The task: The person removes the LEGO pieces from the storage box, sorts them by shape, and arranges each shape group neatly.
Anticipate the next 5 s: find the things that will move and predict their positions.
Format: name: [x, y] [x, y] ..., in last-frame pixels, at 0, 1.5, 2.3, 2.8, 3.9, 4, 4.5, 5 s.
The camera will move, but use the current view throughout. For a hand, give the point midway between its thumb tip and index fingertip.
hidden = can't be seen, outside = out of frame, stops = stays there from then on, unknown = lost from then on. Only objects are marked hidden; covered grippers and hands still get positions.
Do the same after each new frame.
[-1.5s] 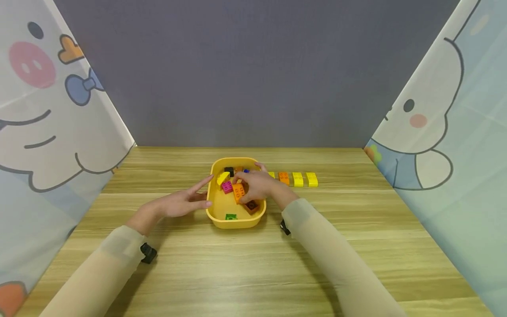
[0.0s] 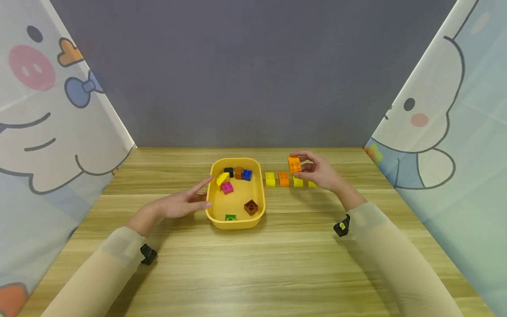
orange rectangular LEGO brick: [295, 165] [326, 178] stops
right hand: [294, 166] [327, 178] [328, 177] [323, 168] [229, 174] [225, 174] [222, 181] [219, 186]

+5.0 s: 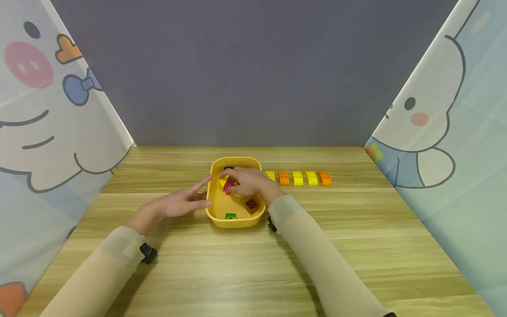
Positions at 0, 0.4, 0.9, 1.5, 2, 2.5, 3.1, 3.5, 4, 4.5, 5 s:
yellow rectangular LEGO brick: [223, 182] [226, 186] [227, 187] [228, 177] [229, 176] [230, 168] [271, 168] [296, 167] [330, 166] [341, 168] [340, 176]
pink square LEGO brick: [227, 188] [235, 184] [237, 187] [238, 190] stops
right hand: [219, 185] [221, 190] [224, 190] [224, 178] [224, 178] [226, 170] [269, 169] [296, 169] [331, 166] [345, 168] [344, 175]

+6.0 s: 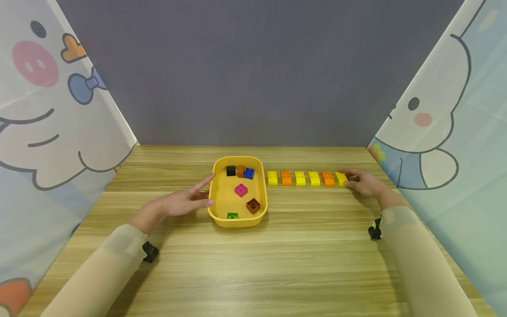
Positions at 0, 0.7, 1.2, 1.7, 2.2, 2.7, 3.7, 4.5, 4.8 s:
green square LEGO brick: [232, 216] [232, 216] [232, 216] [232, 216] [232, 216] [232, 215] [232, 209] [232, 196] [240, 185]
brown square LEGO brick: [253, 205] [253, 205] [253, 205] [253, 205] [241, 201] stops
right hand: [346, 178] [342, 165] [279, 171] [241, 195] [235, 205] [230, 219] [228, 213] [229, 198] [238, 187]

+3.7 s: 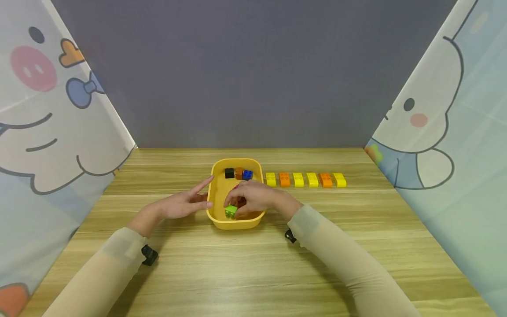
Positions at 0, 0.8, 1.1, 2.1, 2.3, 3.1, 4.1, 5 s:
green square LEGO brick: [231, 211] [230, 198] [238, 187] [280, 181] [279, 184] [274, 194] [274, 195] hidden
right hand: [227, 215] [227, 200] [237, 189] [284, 183] [283, 186] [276, 196] [278, 194] [244, 189]

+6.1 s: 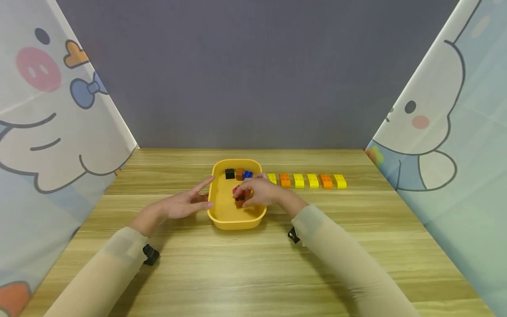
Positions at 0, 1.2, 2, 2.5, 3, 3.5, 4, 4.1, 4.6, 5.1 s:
brown square LEGO brick: [240, 202] [234, 200] [267, 180] [289, 185] [289, 194] stops
right hand: [235, 205] [233, 202] [269, 182] [293, 186] [292, 194] [291, 195] [291, 195] [292, 194] [285, 179] [249, 176]

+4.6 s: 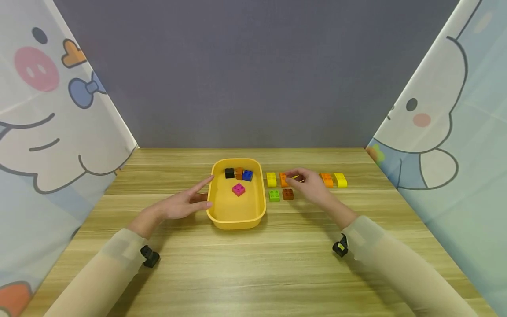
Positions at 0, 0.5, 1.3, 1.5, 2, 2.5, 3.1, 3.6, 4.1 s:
pink square LEGO brick: [238, 189] [238, 189] [237, 191] [236, 192] [236, 193] [236, 193] [235, 184] [260, 176] [289, 178]
right hand: [285, 179] [248, 176] [234, 189] [233, 189] [233, 194] [233, 196] [233, 187] [258, 178] [291, 179]

